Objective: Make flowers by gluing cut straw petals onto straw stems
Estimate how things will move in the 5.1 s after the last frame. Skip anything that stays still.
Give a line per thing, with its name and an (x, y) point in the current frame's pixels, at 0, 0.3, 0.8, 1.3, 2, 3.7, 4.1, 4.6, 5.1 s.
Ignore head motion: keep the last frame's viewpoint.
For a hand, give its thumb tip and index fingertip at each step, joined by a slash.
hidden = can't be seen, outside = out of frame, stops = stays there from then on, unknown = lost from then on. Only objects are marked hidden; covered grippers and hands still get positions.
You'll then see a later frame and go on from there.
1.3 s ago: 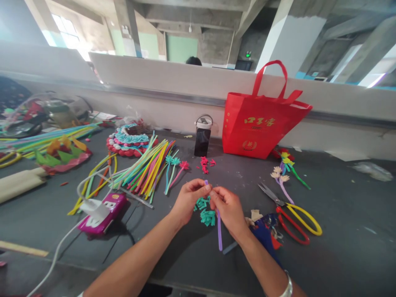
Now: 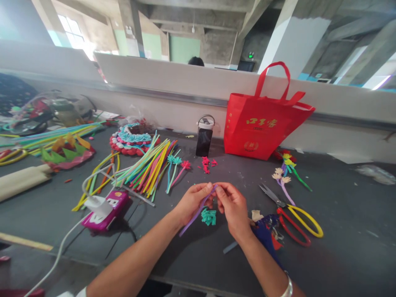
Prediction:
purple straw stem: (198, 211) (200, 209) (198, 211) (201, 202) (202, 203) (195, 198) (200, 205) (194, 202) (199, 196)
blue hot glue gun: (265, 233) (265, 233) (265, 233) (265, 233) (265, 233) (265, 233) (264, 239) (247, 209) (231, 181)
left hand: (215, 186)/(216, 195) (218, 191)/(214, 197) (219, 193)/(215, 197) (217, 191)/(215, 194) (217, 192)/(214, 197) (199, 180)/(199, 181) (202, 180)/(205, 184) (201, 182)/(203, 188) (195, 194)/(198, 198)
right hand: (218, 187)/(213, 187) (218, 187)/(216, 188) (219, 187)/(217, 191) (222, 185)/(218, 192) (219, 187)/(216, 192) (219, 200)/(216, 196) (266, 253)/(277, 235) unknown

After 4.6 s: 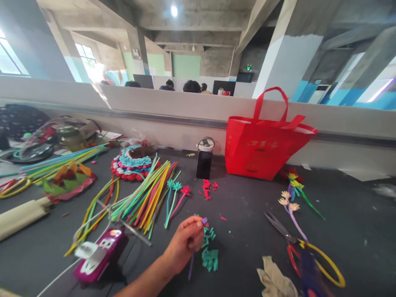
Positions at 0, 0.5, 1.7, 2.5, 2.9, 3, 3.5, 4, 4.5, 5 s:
purple straw stem: (195, 248) (200, 239) (191, 244) (186, 235) stops
blue hot glue gun: (254, 253) (235, 218) (233, 236) (230, 240) (226, 238) (225, 238) (227, 238) (226, 238) (225, 237) (229, 239)
left hand: (201, 223)/(204, 228) (196, 237)/(199, 241) (200, 218)/(200, 217) (201, 216)/(200, 218) (202, 218)/(200, 220) stops

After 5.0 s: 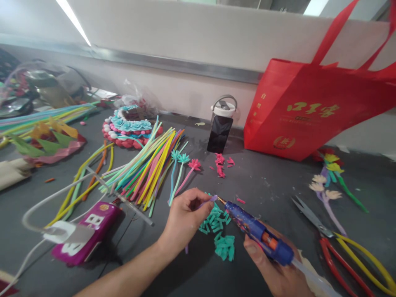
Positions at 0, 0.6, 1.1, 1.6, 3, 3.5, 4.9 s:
blue hot glue gun: (256, 232) (254, 235) (256, 233) (256, 234) (264, 248) (264, 245) (257, 260)
right hand: (249, 248)/(250, 234) (245, 249)/(248, 228) (246, 248)/(249, 226) (245, 247)/(252, 228) (260, 244)/(266, 240) (265, 249)/(269, 240) (239, 214)/(237, 209)

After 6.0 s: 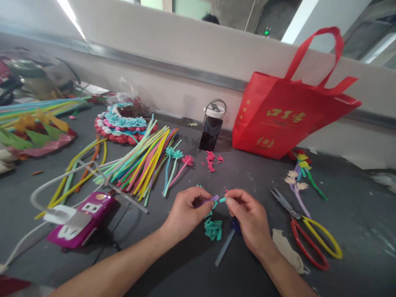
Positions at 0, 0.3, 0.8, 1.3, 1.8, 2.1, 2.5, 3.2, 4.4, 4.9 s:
purple straw stem: (197, 212) (198, 212) (198, 212) (197, 212) (197, 213) (197, 213) (197, 214) (197, 213) (198, 213) (187, 209)
teal straw petal: (222, 200) (221, 200) (221, 199) (220, 199) (219, 201) (219, 202) (219, 203) (220, 200) (221, 200) (211, 183)
left hand: (215, 202)/(212, 205) (216, 203)/(214, 207) (217, 204)/(214, 209) (217, 205)/(215, 209) (214, 206)/(214, 209) (211, 206)/(213, 209) (211, 208)/(214, 211) (214, 205)/(213, 209) (216, 205)/(219, 207) (208, 191)/(208, 192)
right hand: (228, 199)/(226, 198) (226, 200)/(224, 200) (226, 198)/(224, 199) (226, 199)/(224, 201) (227, 201)/(226, 205) (226, 202)/(224, 206) (225, 203)/(224, 207) (228, 202)/(223, 197) (226, 202)/(223, 199) (236, 200)/(234, 195)

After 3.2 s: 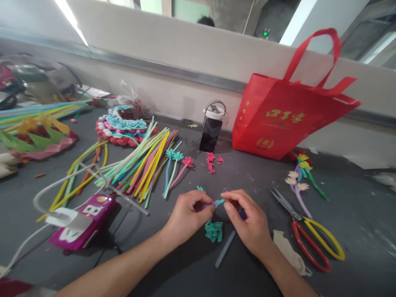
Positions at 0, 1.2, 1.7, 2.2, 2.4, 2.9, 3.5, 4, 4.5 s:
purple straw stem: (198, 214) (199, 215) (188, 211) (183, 216) (180, 216) (184, 214) (188, 213) stops
blue hot glue gun: (240, 218) (240, 218) (240, 218) (243, 216) (244, 215) (248, 212) (240, 212) stops
teal straw petal: (220, 201) (221, 201) (211, 184) (202, 178) (198, 176) (204, 179) (208, 182) stops
left hand: (214, 207)/(213, 210) (216, 206)/(220, 209) (209, 193)/(208, 193) (199, 186)/(202, 190) (196, 185)/(198, 189) (202, 188)/(200, 193) (206, 188)/(205, 194) stops
right hand: (228, 204)/(223, 199) (226, 203)/(223, 200) (236, 201)/(234, 197) unknown

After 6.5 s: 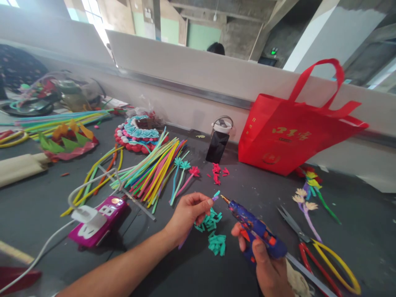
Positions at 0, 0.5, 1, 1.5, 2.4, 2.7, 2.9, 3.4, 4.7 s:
purple straw stem: (194, 223) (192, 220) (190, 219) (191, 220) (193, 222) (197, 219) (199, 219) (204, 224) (206, 225)
blue hot glue gun: (255, 229) (244, 224) (251, 246) (249, 247) (246, 250) stops
teal straw petal: (217, 194) (213, 191) (209, 187) (211, 188) (214, 192) (219, 198) (222, 201) (227, 210) (228, 217)
left hand: (214, 200)/(211, 208) (210, 197)/(207, 204) (207, 194)/(204, 200) (208, 195)/(206, 201) (212, 198)/(208, 205) (217, 203)/(213, 209) (221, 207)/(216, 212) (224, 215)/(220, 220) (222, 222)/(220, 227)
right hand: (253, 240)/(240, 233) (238, 231)/(244, 225) (259, 258)/(254, 246) (248, 235)/(244, 230) (227, 222)/(225, 226) (235, 216)/(233, 218) (238, 214)/(234, 214) (239, 217)/(236, 209) (234, 220)/(234, 218)

